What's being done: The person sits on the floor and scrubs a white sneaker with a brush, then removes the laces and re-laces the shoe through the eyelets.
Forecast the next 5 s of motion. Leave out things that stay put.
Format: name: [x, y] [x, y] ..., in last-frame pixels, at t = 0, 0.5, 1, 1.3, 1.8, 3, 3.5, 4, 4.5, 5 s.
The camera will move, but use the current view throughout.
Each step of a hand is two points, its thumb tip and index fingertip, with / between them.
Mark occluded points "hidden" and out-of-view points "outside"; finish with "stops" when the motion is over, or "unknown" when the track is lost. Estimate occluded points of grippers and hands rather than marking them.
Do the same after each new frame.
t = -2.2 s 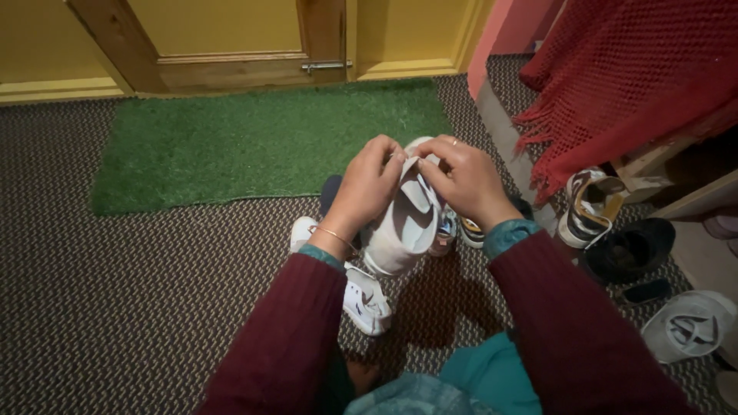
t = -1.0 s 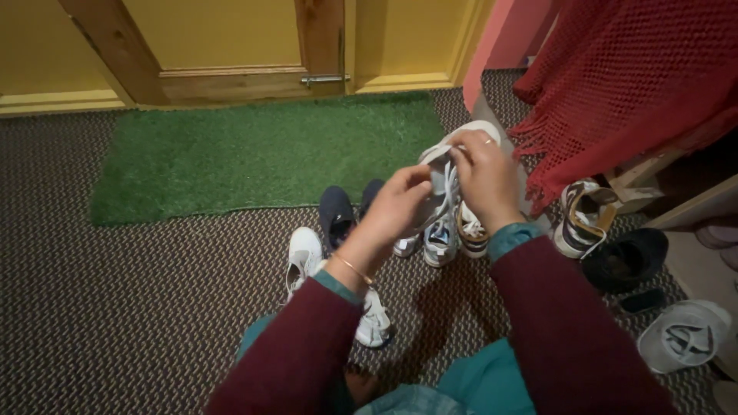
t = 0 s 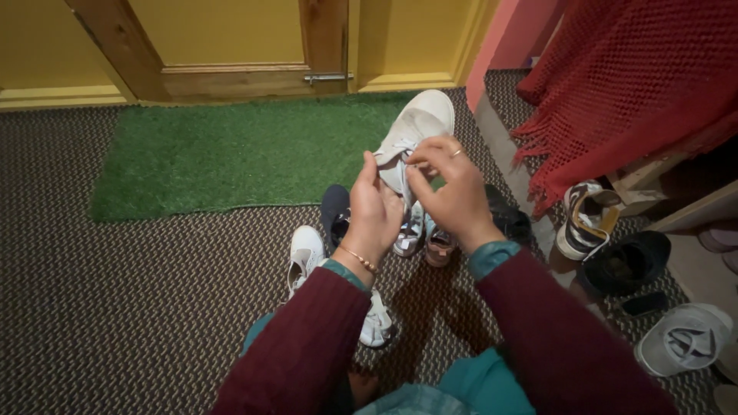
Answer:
white canvas sneaker: [409, 148] [394, 142] [404, 138] [398, 141] [401, 144] [389, 133] [406, 135] [423, 187] [434, 200] [437, 202]
white shoelace: [405, 153] [401, 145] [408, 146] [408, 149] [410, 150] [385, 163] [402, 151] [426, 193] [423, 163] [424, 168]
left hand: [366, 151]/[403, 144] [375, 164]/[403, 146] [375, 158]/[405, 141] [372, 156]/[406, 143] [374, 156]/[405, 142] [360, 145]/[377, 138] [381, 158]/[390, 146] [423, 177]/[440, 180] [430, 185]/[446, 188] [436, 192]/[447, 193]
right hand: [412, 169]/[413, 160] [404, 166]/[407, 159] [416, 156]/[424, 154] [417, 158]/[420, 154] [424, 164]/[422, 155] [397, 205]/[393, 202] [418, 161]/[418, 152] [421, 170]/[429, 165] [432, 155]/[435, 158] [429, 158]/[429, 164]

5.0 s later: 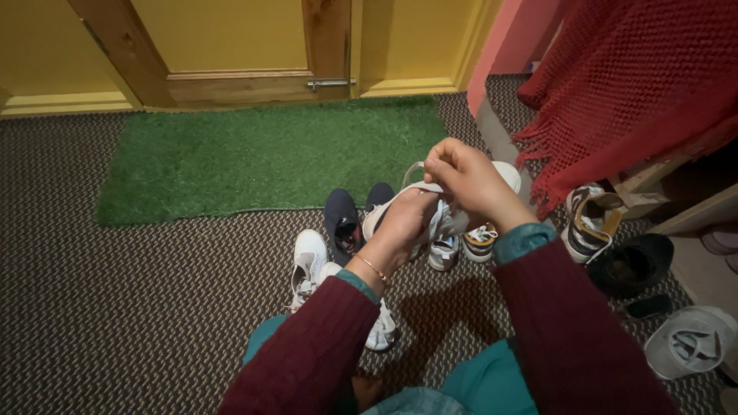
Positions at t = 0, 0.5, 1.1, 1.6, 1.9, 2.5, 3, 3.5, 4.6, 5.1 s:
white canvas sneaker: [438, 205] [438, 202] [410, 179] [407, 169] [407, 171] [404, 201] [406, 209] [411, 205] [412, 210] [437, 214]
white shoelace: [424, 172] [445, 191] [410, 178] [412, 167] [414, 166] [412, 190] [415, 193] [419, 173] [423, 182] [420, 177]
left hand: [437, 195]/[447, 196] [431, 190]/[445, 189] [405, 176]/[418, 171] [412, 176]/[420, 162] [418, 180]/[421, 167] [427, 197]/[428, 196] [428, 200]/[427, 199] [430, 193]/[426, 193] [433, 206]/[429, 206] [446, 209]/[443, 204]
right hand: [429, 162]/[430, 168] [440, 158]/[445, 142] [416, 180]/[422, 175] [419, 175]/[419, 176] [421, 174]/[429, 168] [412, 186]/[415, 181] [420, 190]/[423, 182] [427, 170]/[425, 172] [431, 181]/[438, 168] [431, 180]/[439, 165]

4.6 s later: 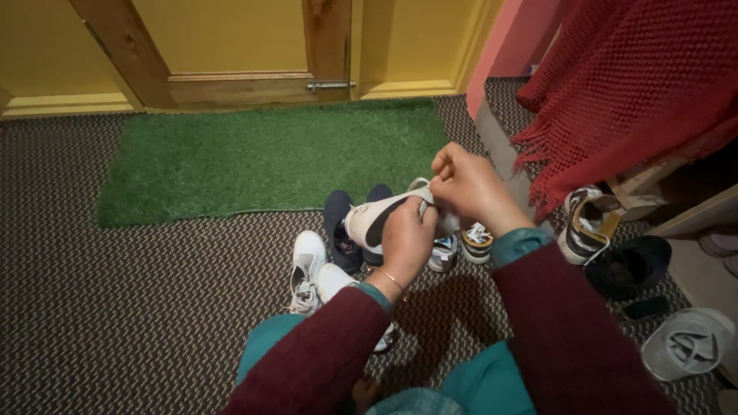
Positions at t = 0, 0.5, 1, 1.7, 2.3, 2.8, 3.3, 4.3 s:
white canvas sneaker: [413, 212] [438, 216] [429, 185] [393, 148] [351, 142] [331, 139] [352, 130] [389, 115]
white shoelace: [424, 184] [422, 179] [429, 179] [390, 171] [376, 163] [370, 150] [376, 158] [401, 156]
left hand: [434, 208]/[430, 208] [446, 211]/[444, 206] [410, 183]/[414, 176] [371, 162]/[380, 157] [348, 155]/[350, 150] [332, 152]/[334, 145] [351, 159]/[352, 149] [391, 156]/[408, 173]
right hand: [433, 184]/[439, 170] [432, 182]/[440, 168] [450, 150]/[455, 143] [397, 200]/[406, 187] [433, 170]/[432, 164] [504, 126]/[500, 116] [475, 129]/[472, 109] [416, 176]/[411, 176]

